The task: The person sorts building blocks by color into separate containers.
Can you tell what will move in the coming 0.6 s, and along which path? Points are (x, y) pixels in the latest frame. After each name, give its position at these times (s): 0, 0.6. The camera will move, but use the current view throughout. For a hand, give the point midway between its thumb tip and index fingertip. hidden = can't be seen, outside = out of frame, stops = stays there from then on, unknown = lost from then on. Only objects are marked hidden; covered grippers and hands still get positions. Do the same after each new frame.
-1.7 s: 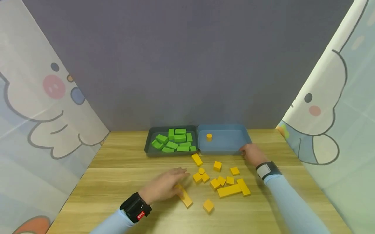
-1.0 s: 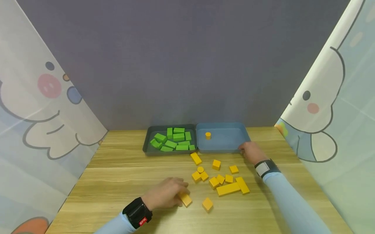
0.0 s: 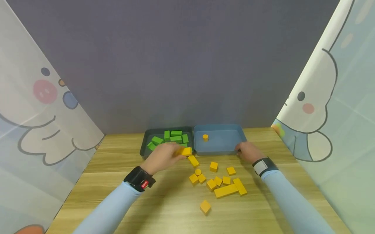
long flat yellow block: (185, 151) (207, 135)
left hand: (185, 157) (208, 139)

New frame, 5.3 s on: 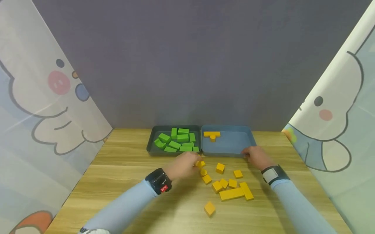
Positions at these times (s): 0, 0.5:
yellow cube: (199, 164) (202, 136)
left hand: (200, 167) (204, 139)

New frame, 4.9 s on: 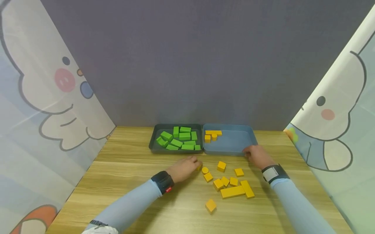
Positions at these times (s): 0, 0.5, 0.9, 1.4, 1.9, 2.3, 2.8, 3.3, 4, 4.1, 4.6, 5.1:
short rectangular yellow block: (199, 165) (199, 162) (208, 147) (219, 139) (217, 143) (217, 144) (216, 145) stops
left hand: (197, 169) (197, 164) (208, 149) (219, 142) (217, 147) (216, 148) (215, 147) (215, 145) (202, 162) (201, 165) (206, 173) (205, 178)

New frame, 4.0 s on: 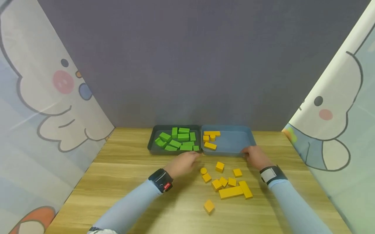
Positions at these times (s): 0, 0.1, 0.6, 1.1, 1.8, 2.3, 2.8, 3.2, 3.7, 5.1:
small yellow cylinder: (203, 171) (203, 171) (203, 171) (204, 171) (198, 167) (203, 147) (210, 144) hidden hidden (209, 149)
left hand: (200, 162) (200, 166) (204, 173) (203, 178) (197, 171) (205, 149) (213, 145) (212, 149) (211, 151) (215, 190)

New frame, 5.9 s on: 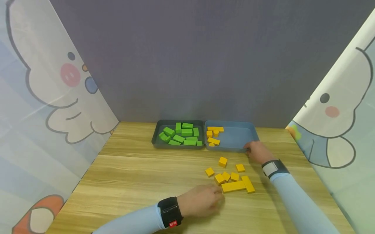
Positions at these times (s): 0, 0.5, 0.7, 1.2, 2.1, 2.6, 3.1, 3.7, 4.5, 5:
yellow cube: hidden hidden hidden hidden (220, 139) (224, 142) stops
left hand: (221, 212) (216, 212) (213, 210) (207, 188) (221, 139) (226, 141) (225, 143) (223, 142) (213, 138) (206, 170)

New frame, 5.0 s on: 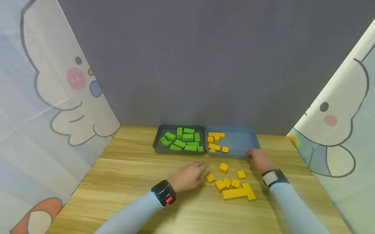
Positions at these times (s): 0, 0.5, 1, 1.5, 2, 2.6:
yellow cube: (210, 178) (210, 178) (211, 181) (209, 181) (206, 159) (218, 138)
left hand: (207, 175) (211, 184) (215, 189) (208, 187) (207, 163) (222, 141)

